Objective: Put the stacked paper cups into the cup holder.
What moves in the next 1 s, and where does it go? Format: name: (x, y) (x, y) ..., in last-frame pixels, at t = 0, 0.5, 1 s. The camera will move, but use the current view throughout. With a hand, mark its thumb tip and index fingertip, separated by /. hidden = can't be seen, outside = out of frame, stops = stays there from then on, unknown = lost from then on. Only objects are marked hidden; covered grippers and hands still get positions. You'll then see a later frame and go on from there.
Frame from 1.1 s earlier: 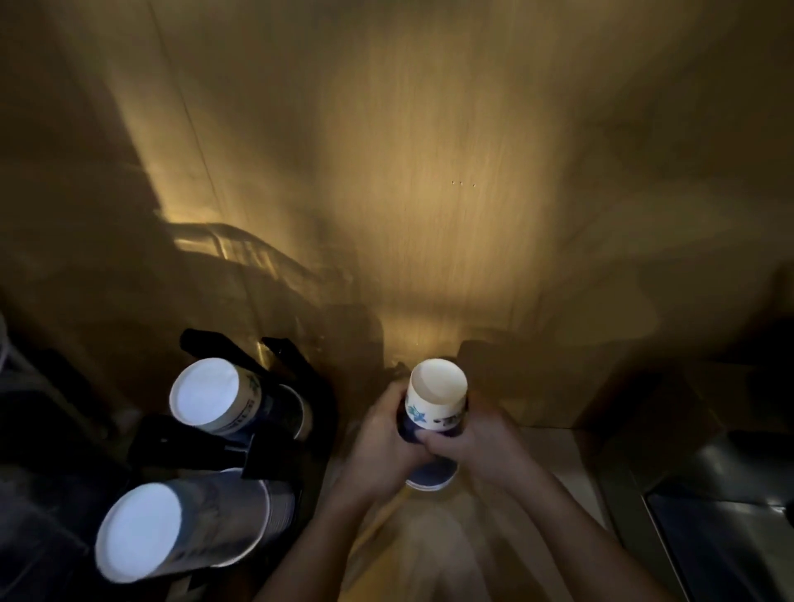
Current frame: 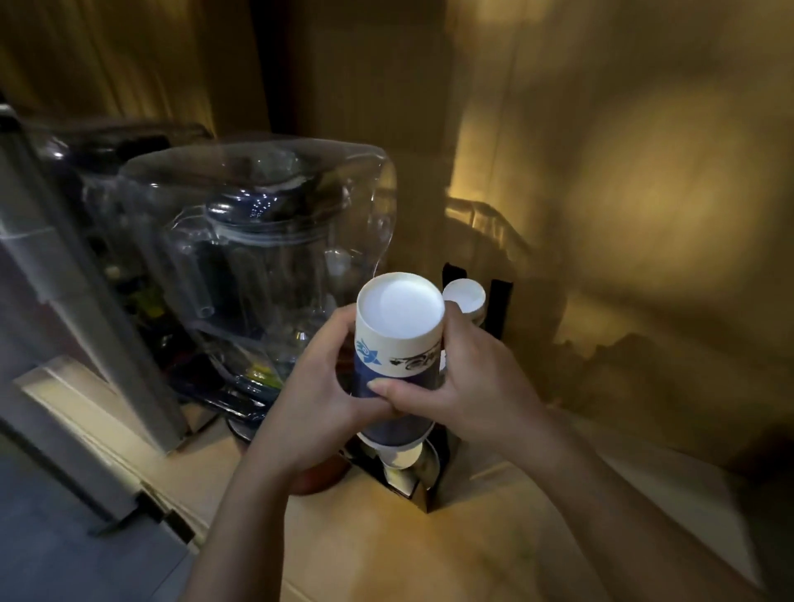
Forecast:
stack of blue and white paper cups: (398, 360) (443, 281) (480, 268)
left hand: (416, 402)/(402, 302) (452, 325)/(440, 232) (481, 299)/(476, 233)
right hand: (367, 384)/(406, 313) (415, 319)/(458, 244) (456, 288)/(496, 231)

